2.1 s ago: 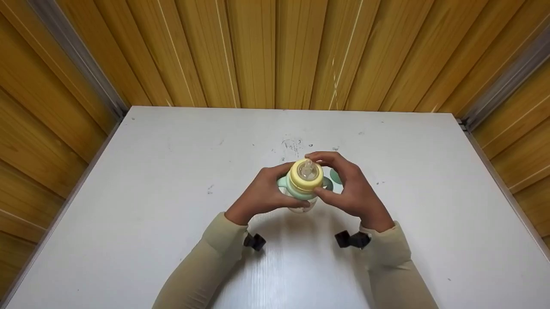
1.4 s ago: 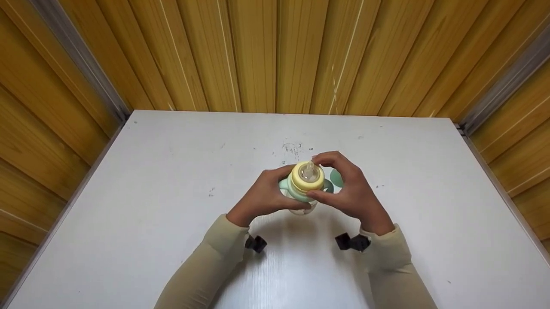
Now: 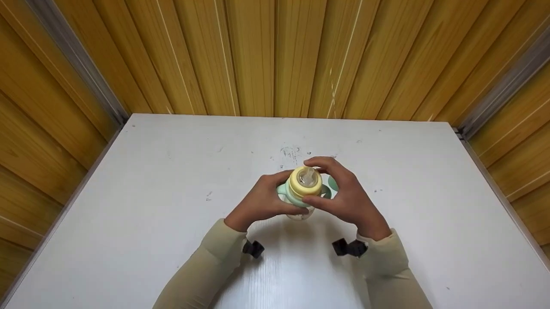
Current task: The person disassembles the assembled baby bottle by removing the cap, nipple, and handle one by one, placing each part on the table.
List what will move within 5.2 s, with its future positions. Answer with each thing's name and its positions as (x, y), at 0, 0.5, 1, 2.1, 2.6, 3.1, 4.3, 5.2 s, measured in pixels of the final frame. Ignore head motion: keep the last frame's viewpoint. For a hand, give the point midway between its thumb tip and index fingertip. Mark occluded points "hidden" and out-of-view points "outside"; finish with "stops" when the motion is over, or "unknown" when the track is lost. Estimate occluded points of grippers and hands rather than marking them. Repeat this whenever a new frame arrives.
yellow collar with clear nipple: (307, 179) (306, 180) (306, 181) (306, 181) (306, 182) (306, 181) (308, 180) (316, 172)
right hand: (309, 185) (309, 187) (309, 188) (308, 189) (307, 189) (306, 186) (308, 184) (320, 177)

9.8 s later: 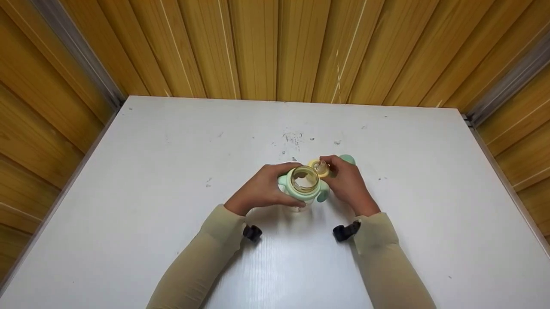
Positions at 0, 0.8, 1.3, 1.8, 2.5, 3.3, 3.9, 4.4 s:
mint green handle ring: (303, 184) (303, 184) (303, 184) (300, 179) (296, 175) stops
clear baby bottle body: (302, 191) (301, 191) (302, 192) (299, 188) (295, 183) stops
left hand: (312, 192) (312, 192) (312, 192) (310, 187) (306, 182) stops

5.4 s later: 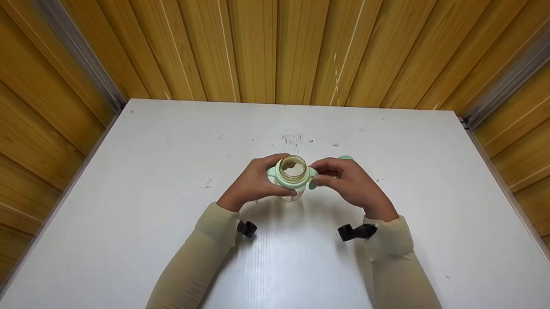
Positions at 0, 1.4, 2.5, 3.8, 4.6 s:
mint green handle ring: (292, 173) (293, 171) (293, 169) (306, 155) (314, 147)
right hand: (315, 178) (317, 175) (319, 173) (331, 165) (336, 162)

